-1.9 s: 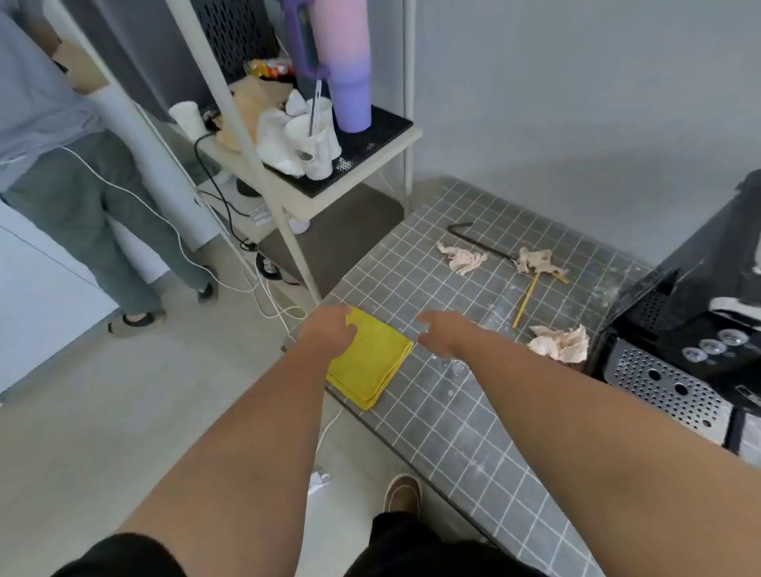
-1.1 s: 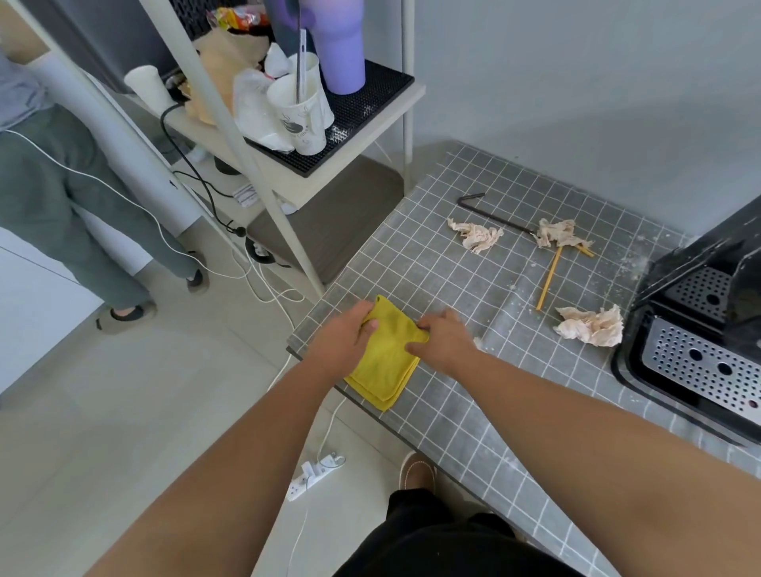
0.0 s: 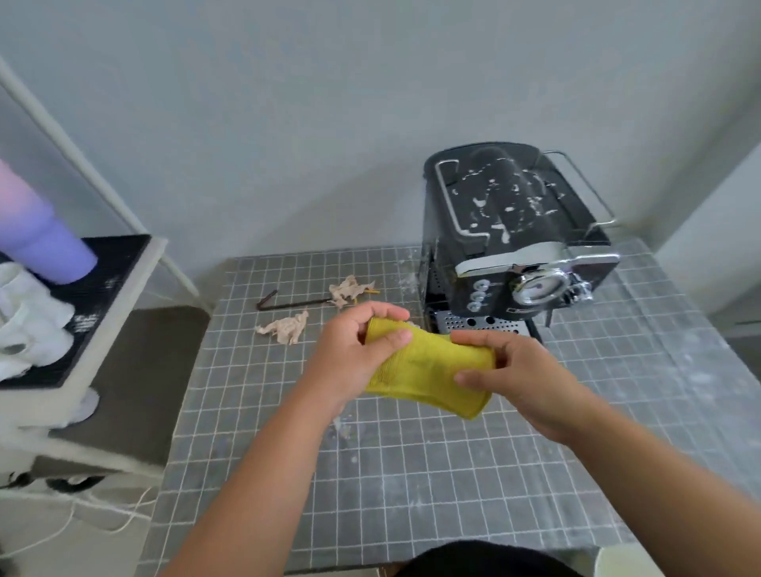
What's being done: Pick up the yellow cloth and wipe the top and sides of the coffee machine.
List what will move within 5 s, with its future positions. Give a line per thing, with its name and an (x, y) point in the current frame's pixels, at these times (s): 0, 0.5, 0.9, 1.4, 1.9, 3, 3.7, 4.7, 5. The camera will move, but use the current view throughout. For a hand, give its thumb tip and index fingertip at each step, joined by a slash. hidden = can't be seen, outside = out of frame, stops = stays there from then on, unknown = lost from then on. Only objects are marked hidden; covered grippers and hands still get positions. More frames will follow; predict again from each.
yellow cloth: (428, 368) (557, 314) (554, 210) (531, 224) (521, 203) (504, 202) (497, 188) (520, 196) (510, 183)
left hand: (410, 334)/(410, 318) (524, 318)/(529, 258) (529, 223)/(512, 173) (483, 205)/(475, 188) (436, 190)/(432, 171) (438, 189)/(434, 166) (437, 192)/(434, 169) (435, 178)/(433, 156) (436, 177)/(432, 155)
right hand: (453, 385)/(449, 339) (589, 339)/(586, 291) (589, 196)/(575, 162) (498, 214)/(475, 193) (485, 210)/(461, 198) (497, 220)/(460, 210) (472, 205)/(445, 191) (485, 202)/(467, 180) (477, 187)/(467, 163)

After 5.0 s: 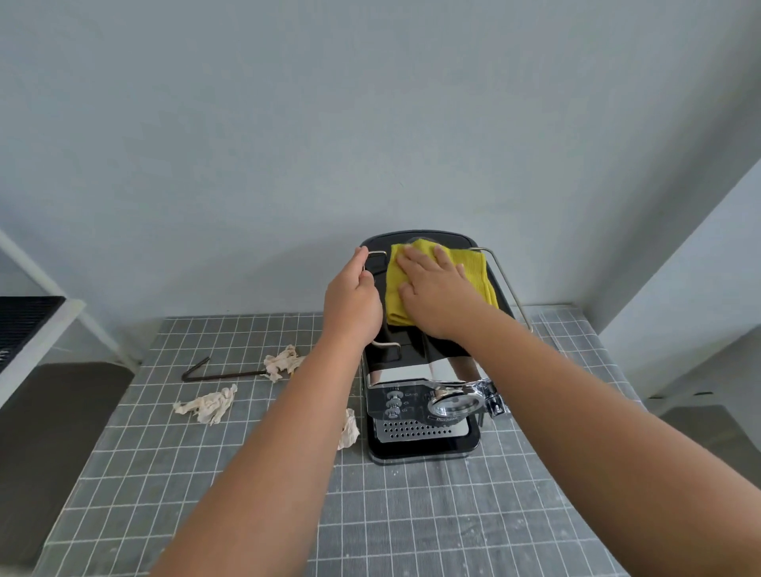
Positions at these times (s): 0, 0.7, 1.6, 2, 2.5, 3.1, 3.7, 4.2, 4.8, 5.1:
yellow cloth: (438, 281) (450, 291) (455, 273) (467, 285) (463, 298) (468, 340) (573, 311) (484, 312) (497, 329) (482, 345)
left hand: (361, 270)/(363, 244) (358, 274)/(361, 248) (382, 266)/(376, 231) stops
right hand: (404, 282)/(400, 254) (416, 289)/(411, 261) (426, 271)/(440, 248) (434, 279)/(460, 258) (435, 293)/(444, 275) (434, 342)/(438, 334) (605, 268)/(597, 270) (474, 291)/(468, 297) (485, 324)/(478, 319) (476, 345)/(460, 337)

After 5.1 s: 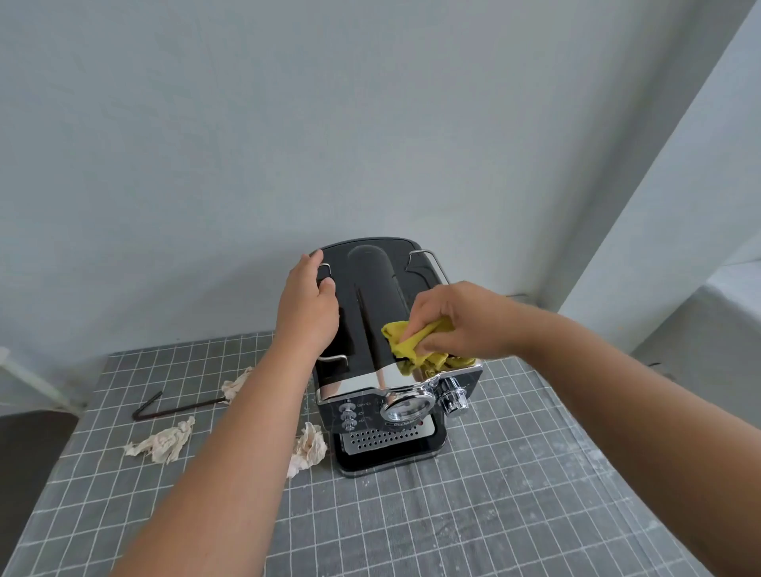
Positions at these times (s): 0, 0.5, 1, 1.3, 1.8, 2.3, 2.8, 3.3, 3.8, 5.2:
yellow cloth: (422, 349) (357, 264) (385, 362) (497, 361) (550, 349) (552, 375) (517, 351) (451, 299) (449, 282) (439, 369)
left hand: (323, 275)/(317, 247) (312, 257)/(311, 250) (317, 255)/(314, 249) (335, 253)/(319, 239) (446, 289)/(436, 268) (485, 314)/(464, 289) (479, 319)/(456, 290) (483, 318)/(467, 283) (488, 320)/(472, 286) (487, 321)/(476, 286)
right hand: (416, 349)/(401, 343) (363, 260)/(352, 258) (391, 371)/(384, 365) (489, 355)/(483, 345) (619, 339)/(560, 324) (576, 354)/(548, 340) (529, 333)/(495, 335) (463, 284)/(431, 306) (459, 279)/(426, 296) (445, 353)/(433, 370)

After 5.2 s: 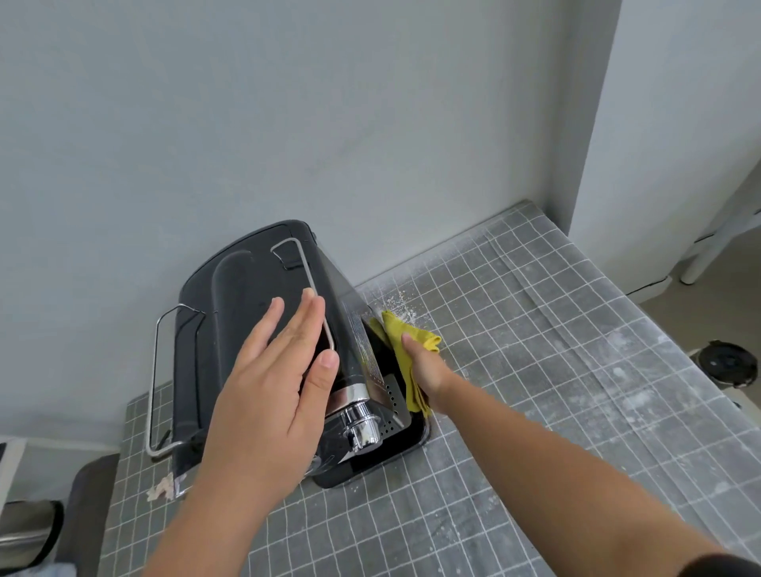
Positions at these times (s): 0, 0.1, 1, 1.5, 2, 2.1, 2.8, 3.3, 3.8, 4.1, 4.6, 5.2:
yellow cloth: (408, 347) (398, 333) (366, 329) (378, 352) (380, 377) (398, 404) (395, 380) (347, 283) (375, 307) (393, 339) (368, 305) (419, 500)
left hand: (331, 353)/(328, 289) (332, 353)/(327, 290) (323, 351)/(322, 295) (313, 351)/(318, 297) (289, 351)/(301, 307) (287, 356)/(304, 321) (291, 365)/(312, 362) (289, 370)/(313, 363) (296, 372)/(322, 363) (298, 369)/(321, 363) (292, 376)/(317, 366) (349, 459)/(352, 375)
right hand: (403, 331)/(409, 345) (394, 314)/(397, 328) (350, 355)/(331, 324) (366, 373)/(337, 350) (369, 399)/(339, 368) (390, 421)/(356, 384) (382, 383)/(375, 354) (337, 288)/(333, 285) (368, 290)/(366, 307) (390, 313)/(388, 329) (348, 318)/(338, 315) (383, 458)/(358, 456)

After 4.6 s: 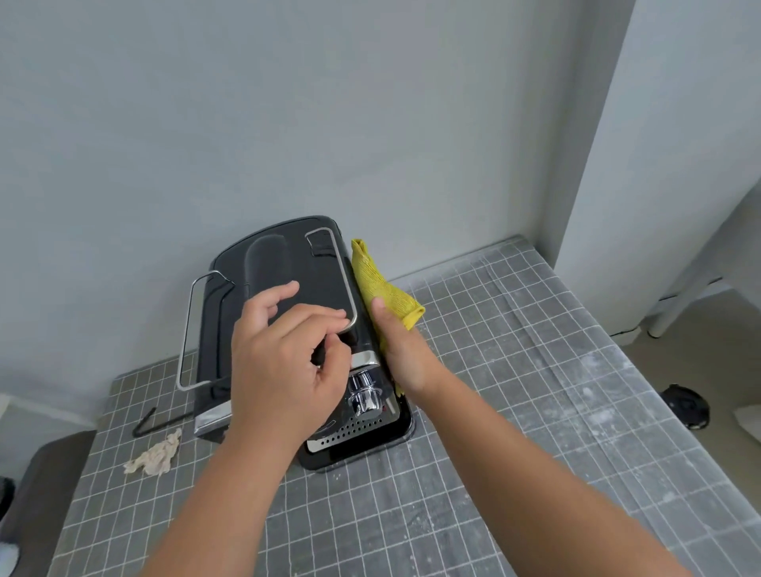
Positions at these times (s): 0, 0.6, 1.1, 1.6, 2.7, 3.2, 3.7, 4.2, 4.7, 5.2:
yellow cloth: (383, 292) (431, 412) (293, 474) (139, 565) (183, 375) (224, 348) (208, 309) (226, 322) (270, 362) (235, 343)
left hand: (325, 327)/(343, 326) (382, 373)/(386, 317) (247, 477)/(186, 410) outside/(114, 529) (164, 363)/(187, 344) (207, 336)/(213, 311) (211, 323)/(208, 297) (231, 343)/(228, 319) (270, 376)/(275, 357) (234, 362)/(236, 337)
right hand: (369, 295)/(353, 300) (407, 378)/(390, 369) (342, 424)/(335, 353) (186, 535)/(174, 521) (176, 398)/(177, 373) (180, 380)/(181, 361) (165, 367)/(187, 332) (173, 367)/(192, 333) (168, 369)/(186, 337) (173, 368)/(186, 336)

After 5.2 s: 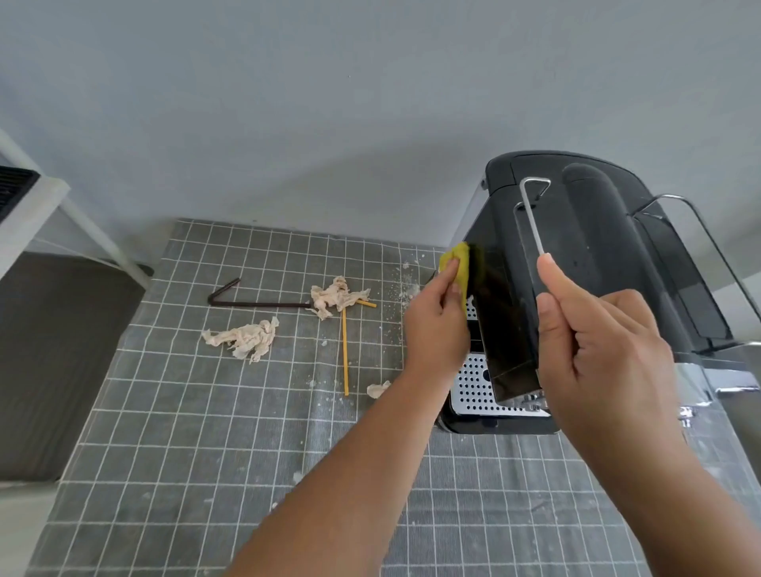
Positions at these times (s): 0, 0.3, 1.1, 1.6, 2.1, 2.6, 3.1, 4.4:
yellow cloth: (457, 269) (469, 261) (491, 246) (511, 338) (499, 195) (531, 242) (544, 282) (610, 227)
left hand: (452, 290)/(453, 261) (465, 280)/(467, 246) (482, 287)/(489, 246) (501, 387)/(506, 340) (468, 234)/(507, 206) (507, 281)/(539, 262) (502, 315)/(543, 304) (569, 265)/(605, 194)
right hand: (548, 299)/(544, 260) (552, 301)/(545, 259) (552, 298)/(548, 259) (567, 303)/(554, 259) (587, 311)/(554, 270) (589, 314)/(592, 285) outside outside/(746, 252)

